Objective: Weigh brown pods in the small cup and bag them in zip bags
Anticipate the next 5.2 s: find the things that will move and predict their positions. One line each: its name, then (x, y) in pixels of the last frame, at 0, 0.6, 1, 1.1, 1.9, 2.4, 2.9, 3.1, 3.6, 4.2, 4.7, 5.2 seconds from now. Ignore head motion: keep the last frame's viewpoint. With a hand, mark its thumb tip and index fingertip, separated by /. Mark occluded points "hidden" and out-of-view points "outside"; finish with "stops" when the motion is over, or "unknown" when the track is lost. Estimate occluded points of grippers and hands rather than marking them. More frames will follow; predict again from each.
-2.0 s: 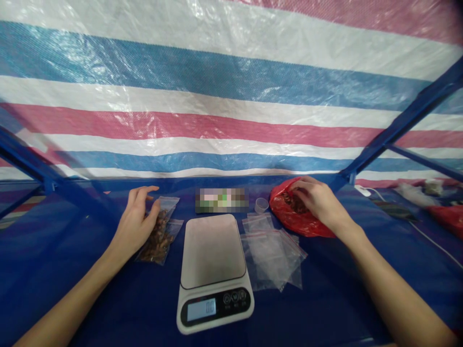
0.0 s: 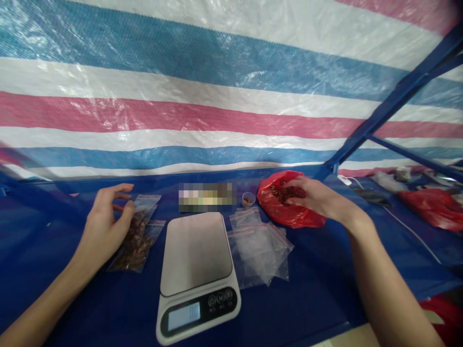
left hand: (131, 201)/(131, 187) (133, 202)/(134, 189) (138, 204)/(138, 190) stops
right hand: (286, 194)/(279, 189) (285, 182)/(278, 185) (252, 190)/(247, 193) (245, 192)/(241, 196) (241, 193)/(239, 194) (242, 191)/(239, 192) (254, 187)/(252, 186) (254, 188)/(253, 189) (242, 198)/(236, 188) (283, 195)/(278, 191) (286, 179)/(284, 182) (241, 193)/(238, 195)

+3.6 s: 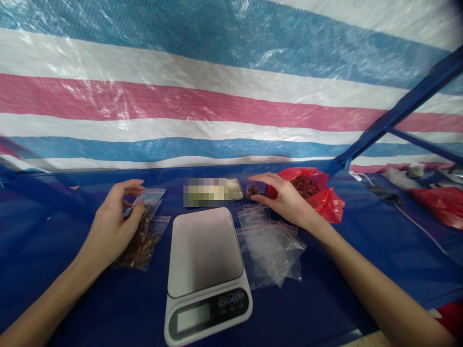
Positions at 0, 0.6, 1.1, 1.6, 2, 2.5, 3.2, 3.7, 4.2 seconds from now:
right hand: (252, 194)/(246, 184) (294, 192)/(288, 187) (301, 175)/(297, 178) (252, 189)/(249, 191) (251, 189)/(246, 190) (256, 186)/(247, 185) (267, 181)/(256, 174) (296, 179)/(287, 181) (300, 180)/(296, 184)

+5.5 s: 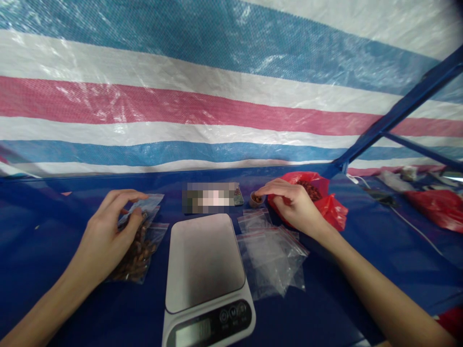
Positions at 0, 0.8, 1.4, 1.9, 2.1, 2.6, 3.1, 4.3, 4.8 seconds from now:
left hand: (142, 208)/(146, 199) (141, 210)/(146, 200) (141, 209)/(146, 200) (141, 209)/(146, 199) (142, 210)/(146, 200) (141, 210)/(145, 200) (141, 209)/(146, 199) (127, 205)/(138, 191) (130, 206)/(141, 193)
right hand: (276, 196)/(255, 199) (296, 190)/(288, 192) (301, 181)/(297, 186) (260, 194)/(257, 200) (260, 194)/(255, 199) (281, 197)/(259, 195) (260, 209)/(253, 184) (280, 229)/(274, 229) (270, 337)/outside

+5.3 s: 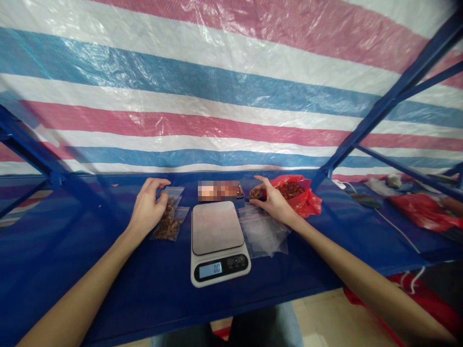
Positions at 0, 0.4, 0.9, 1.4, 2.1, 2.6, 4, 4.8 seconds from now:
small clear plastic cup: (256, 194) (237, 202) (222, 219) (222, 219) (222, 219) (222, 219) (222, 215) (215, 206)
clear zip bag: (254, 215) (254, 215) (254, 215) (252, 221) (237, 183) (221, 184) (194, 206) (203, 210)
left hand: (163, 191)/(170, 183) (165, 192)/(172, 184) (165, 192)/(172, 185) (166, 193)/(173, 186) (213, 190)/(215, 170) (215, 175)/(222, 175) (198, 198)/(200, 197) (203, 207)/(204, 205)
right hand: (252, 200)/(254, 177) (235, 209)/(234, 178) (245, 217)/(238, 198) (247, 210)/(247, 211) (247, 172)/(247, 177) (223, 188)/(211, 187) (222, 225)/(222, 212) (219, 212)/(217, 205)

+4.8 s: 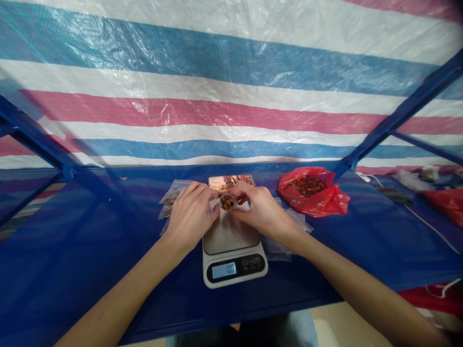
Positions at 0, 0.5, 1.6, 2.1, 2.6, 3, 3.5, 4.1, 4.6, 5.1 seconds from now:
small clear plastic cup: (228, 202) (208, 203) (224, 215) (227, 220) (245, 218) (260, 194) hidden hidden (269, 188) (269, 188)
clear zip bag: (213, 205) hidden (214, 217) (215, 222) (216, 219) (209, 209) (201, 201) (201, 201) (224, 206) (218, 209)
left hand: (214, 203)/(215, 201) (208, 201)/(208, 202) (222, 213)/(223, 203) (219, 220)/(226, 200) (220, 217)/(228, 199) (218, 203)/(219, 201) (208, 196)/(208, 185) (213, 184)/(209, 186) (224, 185)/(221, 191) (212, 183)/(209, 191)
right hand: (232, 209)/(230, 201) (218, 198)/(207, 196) (215, 220)/(213, 210) (223, 227)/(216, 218) (228, 230)/(232, 211) (249, 181)/(243, 183) (255, 212)/(249, 207) (259, 186)/(258, 186) (226, 219)/(227, 228) (231, 216)/(234, 233)

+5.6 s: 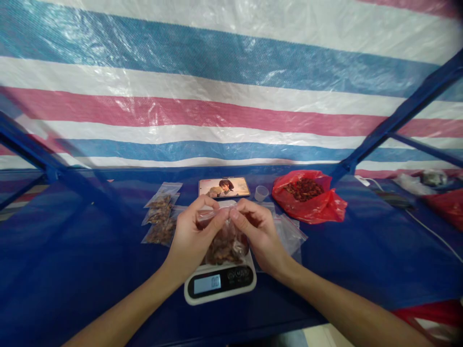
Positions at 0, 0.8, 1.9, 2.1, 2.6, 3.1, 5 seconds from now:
clear zip bag: (226, 237) (227, 231) (213, 226) (159, 194) (164, 200) stops
left hand: (234, 213)/(220, 219) (224, 207)/(223, 218) (200, 195)/(206, 202) (158, 166)/(160, 180) (160, 189)/(159, 174) (167, 191)/(169, 182) (168, 193)/(173, 184)
right hand: (230, 210)/(232, 222) (235, 206)/(234, 220) (247, 199)/(246, 208) (287, 167)/(284, 174) (294, 192)/(286, 189) (301, 180)/(295, 184) unknown

